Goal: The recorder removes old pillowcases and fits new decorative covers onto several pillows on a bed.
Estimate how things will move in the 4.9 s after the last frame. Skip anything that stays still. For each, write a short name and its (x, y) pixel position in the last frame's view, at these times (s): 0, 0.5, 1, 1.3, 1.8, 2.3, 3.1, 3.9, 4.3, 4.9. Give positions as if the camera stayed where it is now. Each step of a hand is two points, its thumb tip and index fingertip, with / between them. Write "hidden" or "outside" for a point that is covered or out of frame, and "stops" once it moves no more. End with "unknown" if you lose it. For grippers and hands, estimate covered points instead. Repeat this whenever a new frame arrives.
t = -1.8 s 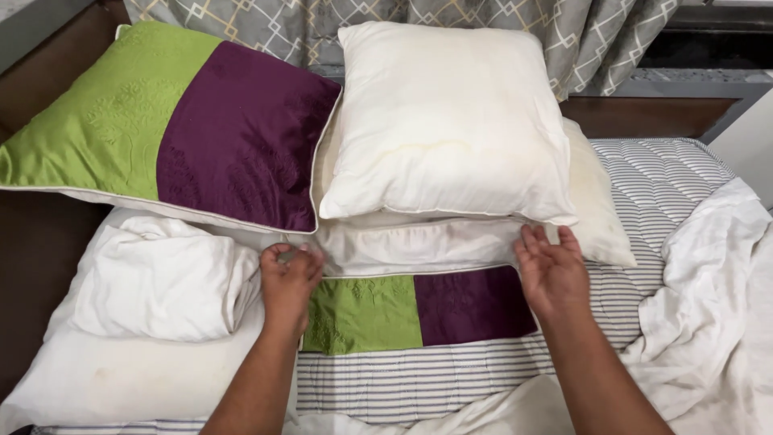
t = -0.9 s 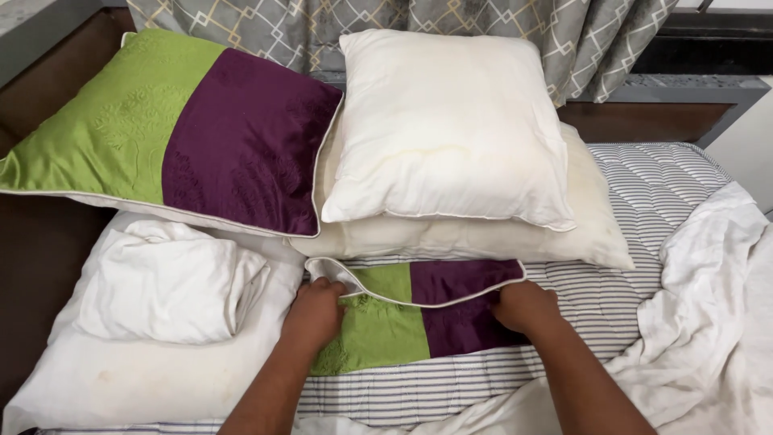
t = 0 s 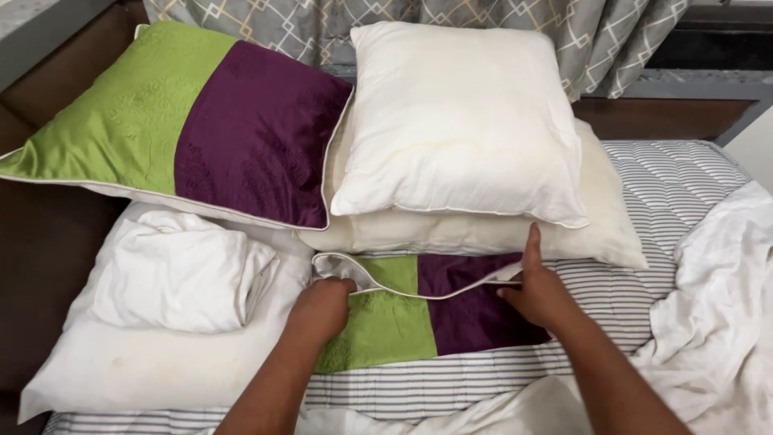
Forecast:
green and purple cushion cover with cream back: (423, 312) (432, 337) (441, 342) (440, 330) (451, 310) (456, 286) (428, 250) (412, 262) (406, 268) (406, 276)
left hand: (342, 309)/(353, 292) (374, 387)/(359, 380) (340, 285)/(341, 263) (331, 250)/(324, 250) (332, 224)/(327, 227) (309, 200)/(301, 203) (250, 173)/(236, 184) (356, 243)/(344, 227) (329, 260)/(346, 231) (344, 273)/(346, 227)
right hand: (504, 293)/(540, 224) (543, 370)/(519, 346) (537, 322)/(514, 294) (548, 259)/(541, 266) (617, 236)/(593, 240) (645, 181)/(620, 184) (592, 152)/(577, 170) (542, 179)/(532, 196) (535, 184)/(533, 200) (547, 157)/(590, 152)

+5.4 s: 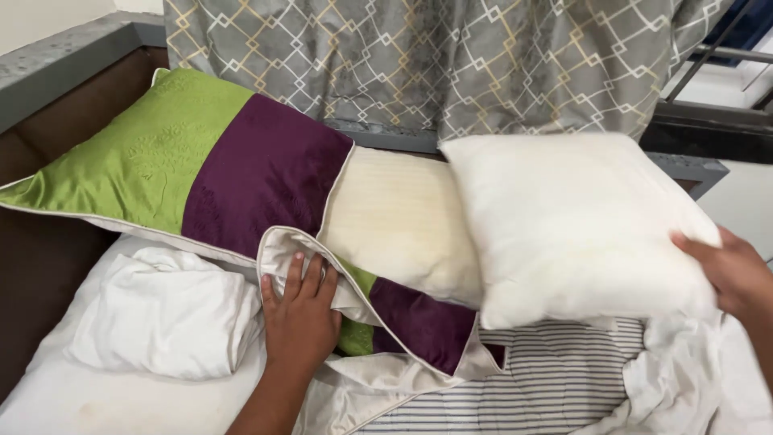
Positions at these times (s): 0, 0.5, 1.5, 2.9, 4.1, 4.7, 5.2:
green and purple cushion cover with cream back: (380, 332) (381, 329) (366, 333) (429, 262) (455, 217) (420, 202) (425, 197)
white square pillow insert: (586, 230) (599, 252) (627, 301) (622, 307) (453, 327) (453, 321) (461, 316)
left hand: (331, 313)/(333, 264) (327, 314)/(327, 249) (331, 308)/(322, 246) (373, 232)/(383, 204) (418, 207)/(416, 200) (328, 209)/(333, 181) (348, 224)/(335, 210)

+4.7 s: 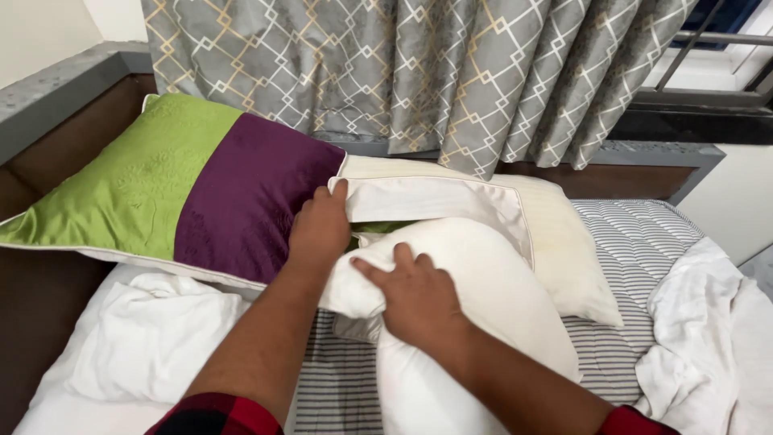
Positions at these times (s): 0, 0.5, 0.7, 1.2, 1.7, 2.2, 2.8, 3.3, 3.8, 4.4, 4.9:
green and purple cushion cover with cream back: (429, 203) (434, 197) (442, 206) (435, 217) (435, 228) (451, 215) (436, 186) (432, 155) (433, 162) (412, 177) (410, 187)
white square pillow insert: (471, 320) (479, 314) (486, 321) (449, 309) (463, 318) (468, 304) (471, 276) (482, 249) (471, 253) (474, 250) (469, 246)
left hand: (339, 216)/(342, 188) (359, 229)/(345, 216) (355, 231)/(347, 221) (375, 255)/(353, 243) (353, 268)/(351, 255) (366, 253)/(375, 258) (379, 295)/(374, 282) (434, 271)/(438, 237) (427, 278)/(423, 254) (394, 315)/(384, 300) (387, 317)/(382, 304)
right hand: (398, 306)/(353, 266) (405, 281)/(363, 263) (408, 280)/(376, 254) (366, 228)/(367, 197) (379, 363)/(368, 289) (428, 356)/(393, 304) (454, 296)/(442, 251) (479, 240)/(470, 214) (416, 327)/(393, 295) (421, 276)/(400, 265) (398, 297)/(386, 292)

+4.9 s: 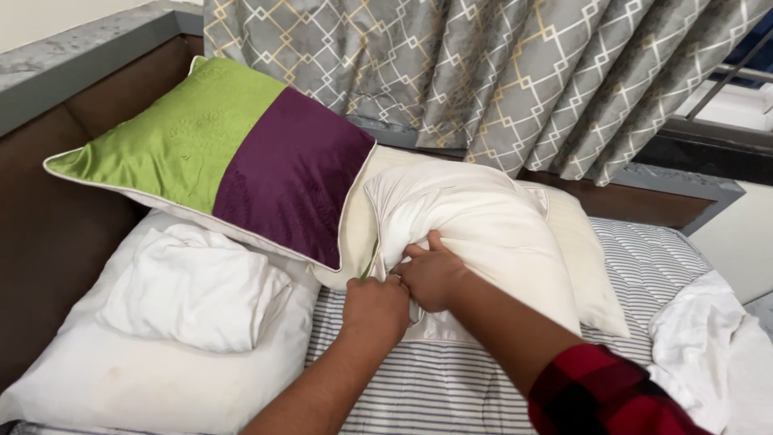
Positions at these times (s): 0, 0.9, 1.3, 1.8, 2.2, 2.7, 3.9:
green and purple cushion cover with cream back: (441, 187) (470, 207) (489, 187) (508, 159) (500, 167) (479, 165) (458, 174)
white square pillow insert: (489, 254) (465, 303) (474, 279) (491, 241) (488, 244) (478, 241) (432, 239)
left hand: (400, 311)/(396, 298) (398, 332)/(383, 304) (491, 409)/(487, 373) (526, 351)/(521, 327) (490, 334)/(489, 316) (496, 274)/(498, 265) (510, 335)/(485, 324)
right hand: (414, 293)/(401, 287) (515, 325)/(528, 321) (554, 295)/(546, 292) (553, 286)/(552, 268) (544, 289)/(542, 275) (549, 295)/(558, 279) (464, 262)/(468, 236)

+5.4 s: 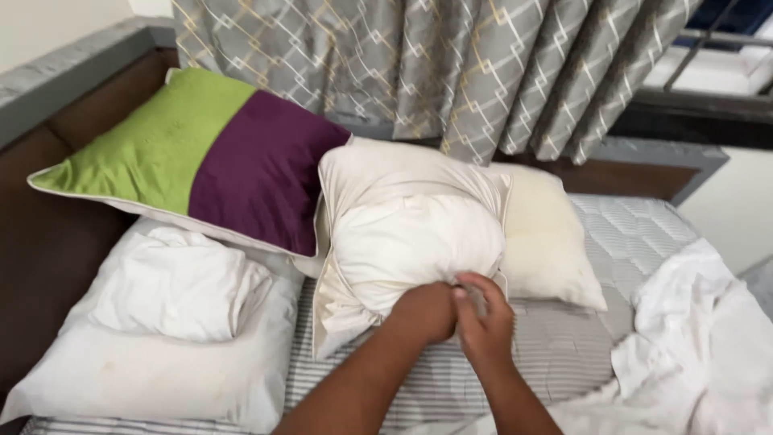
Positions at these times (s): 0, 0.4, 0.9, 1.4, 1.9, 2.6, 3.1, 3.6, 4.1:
green and purple cushion cover with cream back: (413, 187) (413, 209) (406, 212) (407, 216) (409, 223) (412, 225) (409, 225) (408, 232) (408, 235)
white square pillow insert: (415, 244) (401, 269) (399, 269) (397, 268) (400, 273) (405, 274) (404, 269) (403, 274) (403, 277)
left hand: (445, 314)/(450, 309) (425, 369)/(413, 335) (359, 344)/(360, 325) (360, 344)/(354, 328) (354, 329)/(356, 324) (373, 337)/(384, 308) (370, 325)/(372, 320) (368, 319)/(367, 311) (373, 348)/(373, 320)
right hand: (463, 287)/(463, 276) (430, 316)/(423, 284) (438, 310)/(426, 283) (430, 318)/(420, 311) (417, 338)/(421, 330) (422, 349)/(427, 332) (417, 330)/(422, 318) (422, 332)/(423, 316) (430, 333)/(420, 325)

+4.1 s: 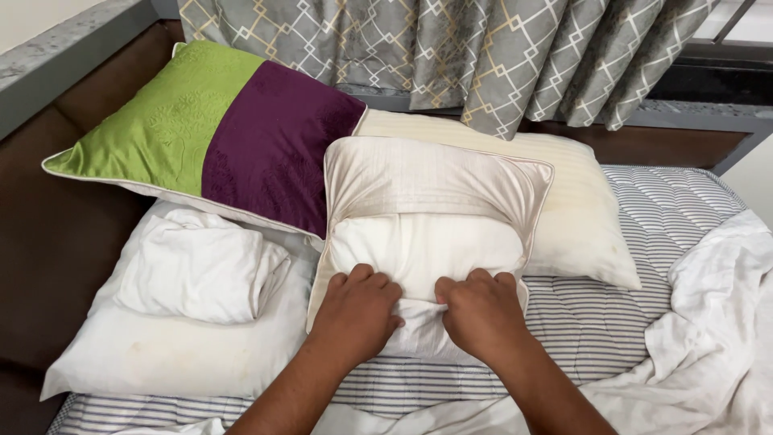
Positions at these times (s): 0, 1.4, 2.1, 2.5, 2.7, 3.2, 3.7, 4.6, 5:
green and purple cushion cover with cream back: (432, 210) (431, 263) (430, 254) (432, 240) (434, 242) (431, 256) stops
white square pillow insert: (428, 254) (432, 241) (396, 243) (391, 236) (384, 236) (430, 234) (432, 236) (429, 241) (459, 240)
left hand: (397, 326)/(397, 298) (377, 267)/(375, 257) (490, 302)/(484, 243) (487, 259)/(461, 224) (476, 275)/(470, 237) (345, 241)/(329, 218) (343, 238)/(333, 212) (347, 236)/(339, 231) (365, 244)/(360, 241)
right hand: (455, 311)/(445, 303) (485, 255)/(497, 250) (496, 231)/(496, 223) (499, 240)/(496, 236) (491, 248)/(488, 244) (508, 234)/(533, 219) (526, 234)/(530, 224) (482, 254)/(499, 228) (368, 298)/(381, 243)

